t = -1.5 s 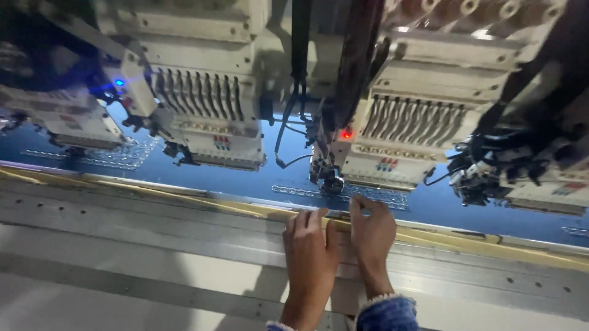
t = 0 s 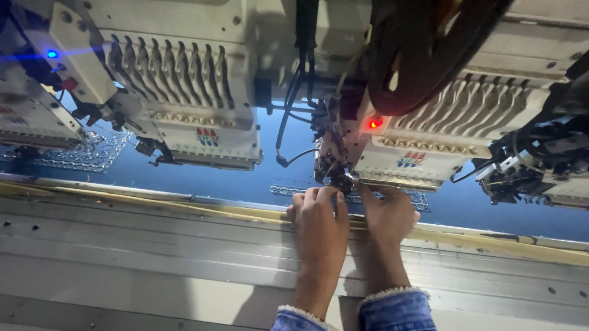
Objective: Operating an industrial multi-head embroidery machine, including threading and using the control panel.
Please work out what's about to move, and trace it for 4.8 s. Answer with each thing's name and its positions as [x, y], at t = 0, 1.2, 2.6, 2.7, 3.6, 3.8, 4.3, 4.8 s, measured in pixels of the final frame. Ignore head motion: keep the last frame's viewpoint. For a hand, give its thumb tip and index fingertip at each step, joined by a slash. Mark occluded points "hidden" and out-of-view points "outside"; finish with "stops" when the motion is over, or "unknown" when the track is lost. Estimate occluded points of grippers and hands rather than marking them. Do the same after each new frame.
thin embroidery thread: hidden [355, 190] [356, 197] [359, 205] [354, 218] [355, 213] [362, 212] [359, 207]
left hand: [340, 195]/[339, 192] [348, 201]/[351, 183] [355, 187]/[356, 194] [359, 186]/[362, 194] [339, 219]/[343, 219] [326, 181]/[325, 184] [355, 229]/[359, 235] [358, 214]/[374, 205]
right hand: [358, 182]/[369, 186] [372, 207]/[364, 191] [372, 225]/[369, 210] [367, 244]/[369, 224] [367, 213]/[365, 218] [363, 221]/[364, 223] [368, 196]/[360, 194] [368, 206]/[369, 217]

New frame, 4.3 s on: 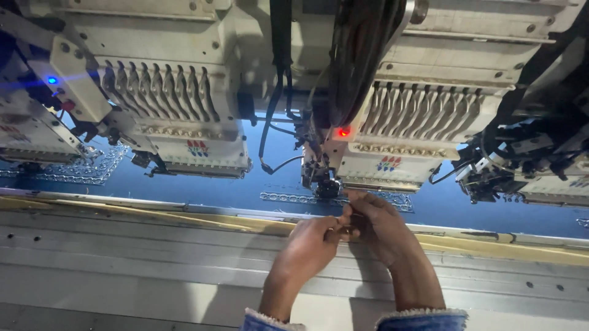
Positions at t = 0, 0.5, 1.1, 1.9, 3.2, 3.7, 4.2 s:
thin embroidery thread: [344, 213] [341, 209] [328, 197] [324, 200] [322, 205] [319, 230] [328, 238]
left hand: [337, 230]/[342, 235] [340, 216]/[356, 206] [328, 205]/[332, 207] [330, 204]/[325, 208] [325, 208]/[321, 206] [324, 257]/[325, 264] [302, 262]/[297, 268]
right hand: [350, 198]/[343, 196] [348, 207]/[349, 218] outside outside outside [436, 88]/[422, 108] [357, 226]/[351, 236]

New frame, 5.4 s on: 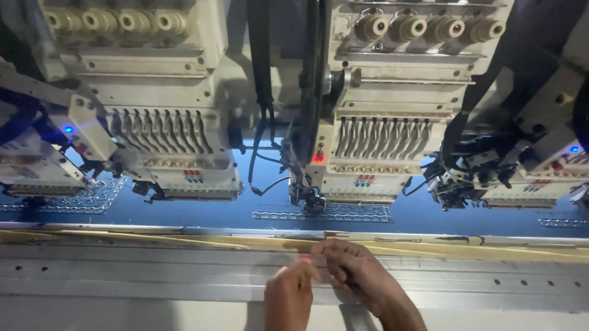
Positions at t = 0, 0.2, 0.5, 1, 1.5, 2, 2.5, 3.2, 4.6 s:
thin embroidery thread: [315, 252] [325, 239] [325, 236] [315, 234] [310, 225] [316, 231] [315, 235] [313, 215] [323, 211]
left hand: [306, 270]/[314, 275] [323, 238]/[330, 241] [318, 249]/[323, 249] [310, 233]/[314, 237] [299, 218]/[306, 228] [313, 226]/[318, 240] [309, 231]/[314, 239] [298, 214]/[300, 227] [316, 214]/[319, 210]
right hand: [327, 252]/[317, 254] [337, 278]/[324, 290] [326, 272]/[322, 228] [325, 237]/[324, 249] [321, 230]/[320, 237] [323, 232]/[318, 235] [320, 235]/[320, 239] [325, 213]/[330, 214] [327, 211]/[333, 215]

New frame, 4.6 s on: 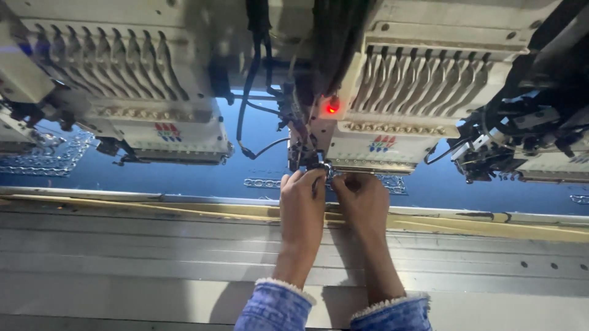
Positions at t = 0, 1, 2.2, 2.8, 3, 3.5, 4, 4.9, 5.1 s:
thin embroidery thread: [329, 177] [330, 176] [333, 172] [324, 178] [315, 178] [318, 186] [322, 194] [339, 201] [345, 213]
left hand: [321, 180]/[325, 175] [320, 179]/[327, 170] [327, 176]/[329, 177] [304, 183]/[305, 178] [276, 177]/[276, 173] [290, 193]/[284, 192] [313, 217]/[310, 216] [330, 253]/[332, 249] [343, 267]/[344, 263]
right hand: [335, 177]/[340, 182] [333, 178]/[340, 182] [339, 175]/[340, 181] [351, 186]/[344, 180] [348, 187]/[342, 178] [351, 189]/[335, 180] [347, 188]/[333, 179] [338, 181]/[333, 191] [344, 184]/[341, 195]

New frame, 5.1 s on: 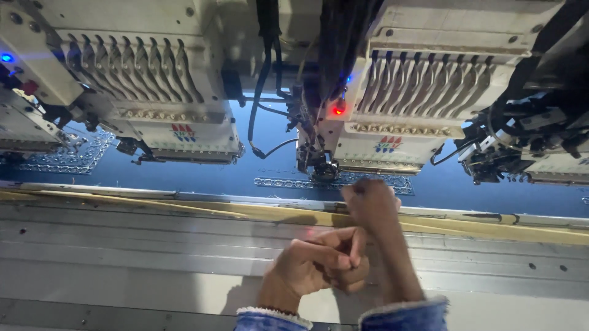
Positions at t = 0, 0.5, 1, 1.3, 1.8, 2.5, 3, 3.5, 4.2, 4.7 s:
thin embroidery thread: [350, 213] [329, 194] [342, 208] outside hidden hidden hidden hidden hidden hidden
left hand: [346, 263]/[347, 260] [331, 235]/[331, 235] [352, 255]/[349, 249] outside unknown
right hand: [349, 186]/[347, 197] [355, 166]/[341, 163] [373, 209]/[339, 201] outside unknown

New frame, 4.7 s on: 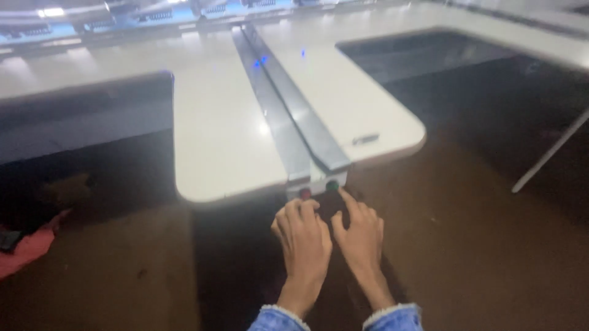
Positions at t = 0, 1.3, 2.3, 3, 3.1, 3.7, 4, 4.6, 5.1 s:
left hand: [318, 219]/[316, 206] outside outside outside outside outside outside [187, 29]/[119, 4] [1, 20]/outside
right hand: [340, 214]/[342, 190] outside outside outside outside outside outside [226, 18]/[212, 12] [48, 29]/[52, 25]

